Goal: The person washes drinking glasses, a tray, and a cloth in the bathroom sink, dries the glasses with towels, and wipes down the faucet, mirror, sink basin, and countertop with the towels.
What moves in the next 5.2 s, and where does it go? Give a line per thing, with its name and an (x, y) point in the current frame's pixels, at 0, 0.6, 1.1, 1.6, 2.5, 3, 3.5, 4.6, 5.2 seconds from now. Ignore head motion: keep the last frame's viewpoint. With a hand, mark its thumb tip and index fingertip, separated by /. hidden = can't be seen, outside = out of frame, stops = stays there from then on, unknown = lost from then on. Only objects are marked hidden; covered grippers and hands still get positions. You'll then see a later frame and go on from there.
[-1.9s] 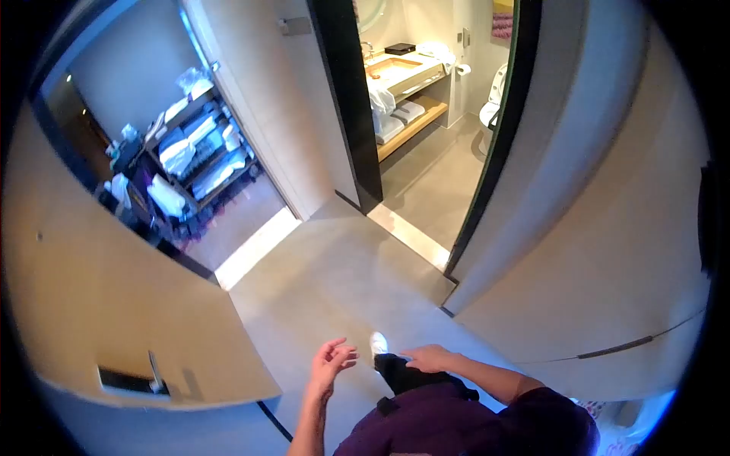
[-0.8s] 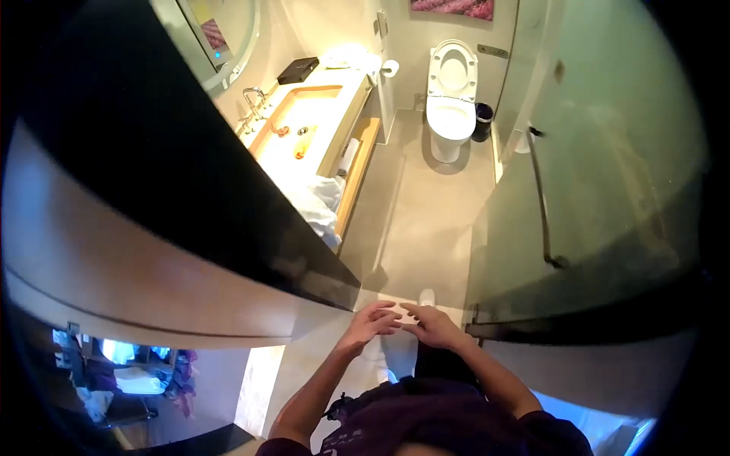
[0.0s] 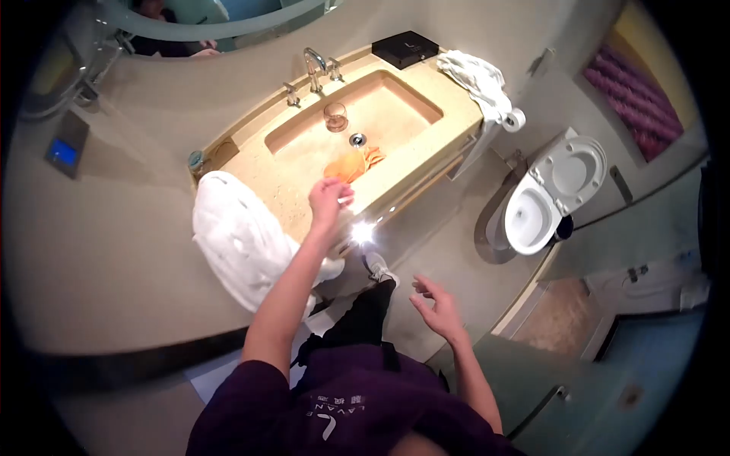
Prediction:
orange cloth: (350, 165) (369, 144) (400, 114) (395, 118) (380, 122) (366, 138) (355, 126) (358, 122) (362, 123)
left hand: (339, 185)/(339, 179) (349, 131)/(355, 131) (294, 87)/(286, 94) (291, 90)/(288, 96) (321, 114)/(329, 114) (323, 118)/(328, 124) (324, 106)/(323, 116) (320, 108)/(328, 113) (329, 116)/(335, 122)
right hand: (412, 299)/(418, 277) (387, 131)/(386, 122) (394, 76)/(387, 84) (388, 82)/(387, 89) (359, 99)/(357, 106) (334, 126)/(330, 127) (334, 103)/(328, 108) (333, 110)/(331, 116) (332, 116)/(330, 120)

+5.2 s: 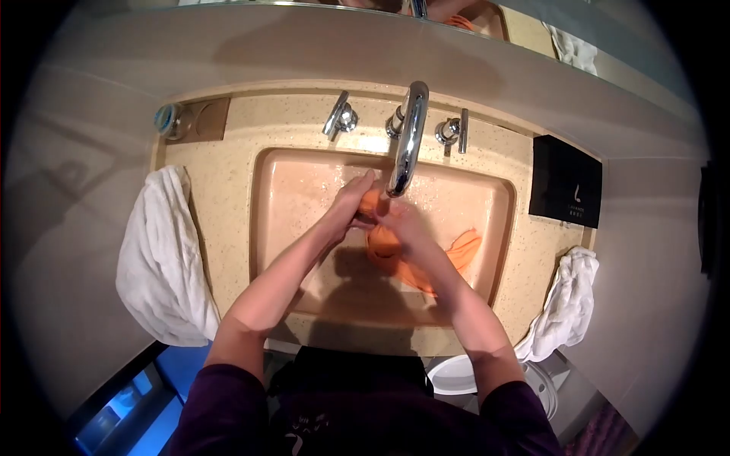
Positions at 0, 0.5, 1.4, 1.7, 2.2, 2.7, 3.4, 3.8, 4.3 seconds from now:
orange cloth: (397, 253) (392, 257) (405, 256) (411, 264) (405, 266) (403, 254) (418, 255) (450, 274) (450, 274)
pink-tinted drinking glass: (367, 203) (364, 200) (353, 200) (380, 213) (374, 217) (392, 192) (390, 213) (393, 211) (339, 229)
left hand: (377, 189)/(381, 197) (365, 176)/(374, 185) (366, 199)/(340, 168) (390, 204)/(380, 194) (380, 202)/(390, 204) (387, 174)/(399, 177) (377, 193)/(391, 196) (393, 206)/(382, 186) (347, 232)/(324, 200)
right hand: (369, 212)/(365, 207) (368, 214)/(363, 208) (405, 218)/(405, 199) (393, 218)/(392, 190) (380, 216)/(378, 192) (414, 238)/(415, 226) (406, 249)/(409, 235) (469, 297)/(475, 289) (599, 321)/(607, 322)

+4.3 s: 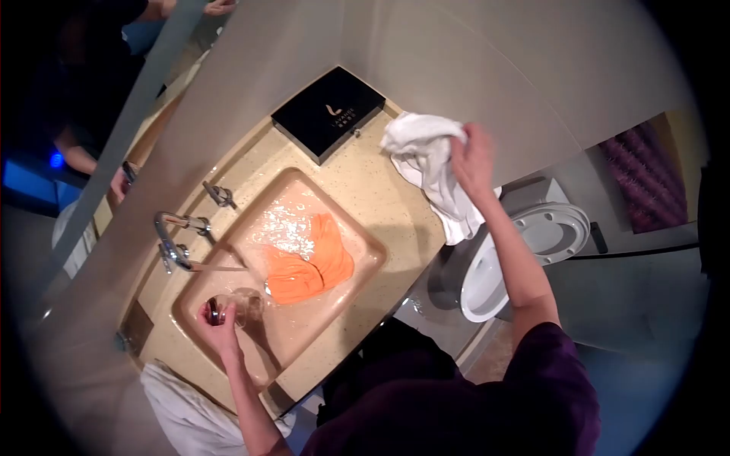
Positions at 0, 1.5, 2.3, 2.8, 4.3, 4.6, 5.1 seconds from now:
orange cloth: (310, 266) (310, 266) (271, 284) (293, 275) (288, 270) (296, 264) (287, 267)
pink-tinted drinking glass: (232, 309) (377, 152) stops
blue-tinted drinking glass: (123, 341) (123, 341) (123, 341) (122, 335) (234, 274) (236, 275) (243, 280)
small white towel: (433, 169) (406, 186) (408, 177) stops
left hand: (232, 307)/(209, 303) (399, 167)/(379, 132) (133, 341)/(125, 348) (128, 328)/(112, 333) (221, 263)/(230, 264) (227, 268)/(232, 262) (229, 265)/(237, 265)
right hand: (453, 139)/(464, 129) (398, 167)/(407, 128) (280, 288)/(274, 283) (297, 275)/(293, 257) (240, 295)/(229, 284) (238, 266)/(237, 273) (234, 281)/(239, 287)

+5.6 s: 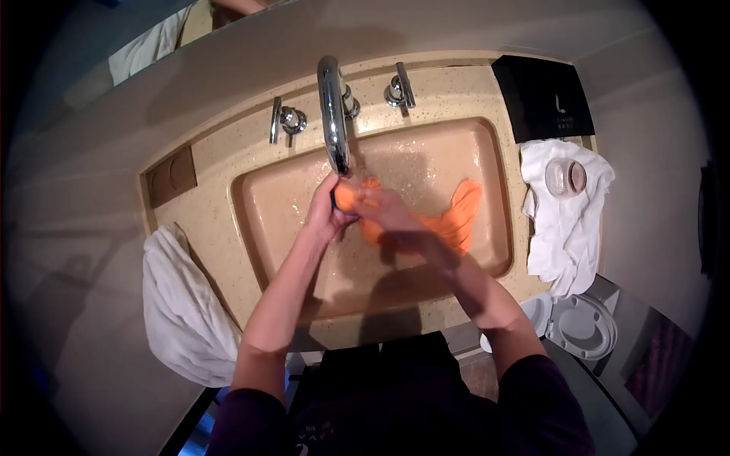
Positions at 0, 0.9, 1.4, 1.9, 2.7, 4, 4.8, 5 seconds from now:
orange cloth: (431, 223) (439, 229) (413, 243) (426, 230) (462, 255) (423, 249) (386, 229) (388, 234)
blue-tinted drinking glass: (346, 198) (357, 202) (347, 212) (356, 188) (530, 239) (569, 218) stops
brown rectangular tray: (170, 176) (170, 176) (170, 176) (170, 176) (170, 176) (170, 176) (197, 220) (298, 253)
left hand: (345, 170)/(359, 175) (352, 181)/(363, 178) (346, 182)/(363, 195) (341, 170)/(358, 166) (533, 257)/(546, 223) (333, 230)/(334, 223) (191, 224)/(188, 213) (290, 252)/(282, 236)
right hand: (355, 206)/(347, 199) (379, 198)/(372, 177) (361, 231)/(354, 184) (410, 243)/(410, 232) (423, 278)/(416, 264) (433, 251)/(424, 244) (366, 183)/(360, 177) (359, 216)/(354, 206)

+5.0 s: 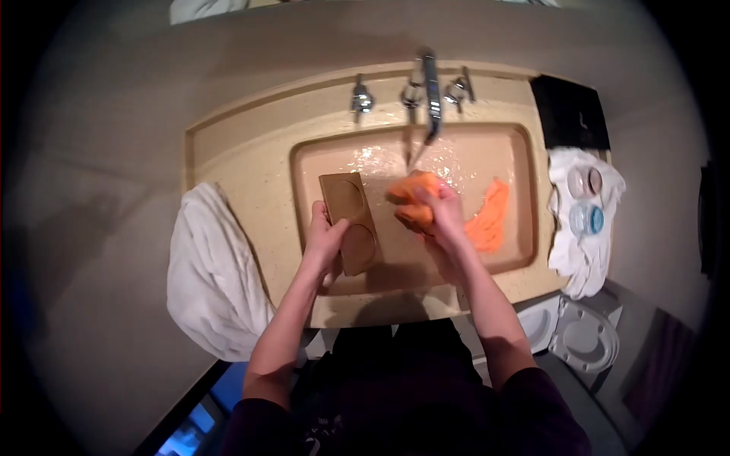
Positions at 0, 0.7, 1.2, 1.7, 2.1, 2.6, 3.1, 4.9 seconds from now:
orange cloth: (439, 211) (484, 232) (478, 232) (474, 231) (477, 231) (476, 230) (477, 230) (487, 223)
brown rectangular tray: (349, 223) (389, 194) (385, 184) (379, 193) (391, 223) (382, 218) (386, 215) (609, 208)
left hand: (345, 219)/(337, 204) (392, 203)/(387, 184) (385, 182)/(386, 173) (377, 193)/(378, 184) (393, 226)/(396, 204) (378, 203)/(396, 194) (379, 191)/(392, 189) (608, 224)/(612, 201)
right hand: (415, 191)/(411, 183) (420, 232)/(416, 212) (418, 226)/(411, 212) (415, 211)/(409, 199) (400, 204)/(397, 191) (399, 211)/(395, 200) (391, 176)/(390, 167) (451, 252)/(455, 235)

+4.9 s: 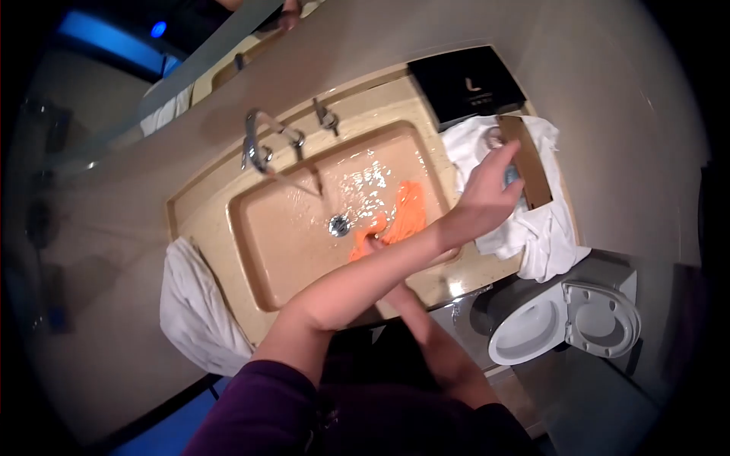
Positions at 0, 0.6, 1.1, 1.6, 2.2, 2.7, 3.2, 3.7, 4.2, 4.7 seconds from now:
orange cloth: (394, 226) (333, 263) (301, 188) (331, 230) (324, 236) (319, 233) (333, 242) (316, 208) (303, 221) (328, 194)
left hand: (507, 180)/(508, 151) (282, 266)/(283, 266) (281, 231)/(269, 214) (293, 251)/(292, 244) (277, 268)/(277, 263) (269, 258)/(270, 250) (279, 279)/(283, 270) (335, 224)/(314, 184) (349, 210)/(347, 208) (310, 207)/(307, 199)
right hand: (358, 260)/(362, 243) (372, 248)/(361, 237) (356, 176)/(352, 160) (380, 201)/(374, 192) (380, 202)/(382, 203) (375, 180)/(369, 175) (414, 239)/(409, 231) (366, 203)/(361, 195) (386, 254)/(385, 251) (360, 253)/(359, 254)

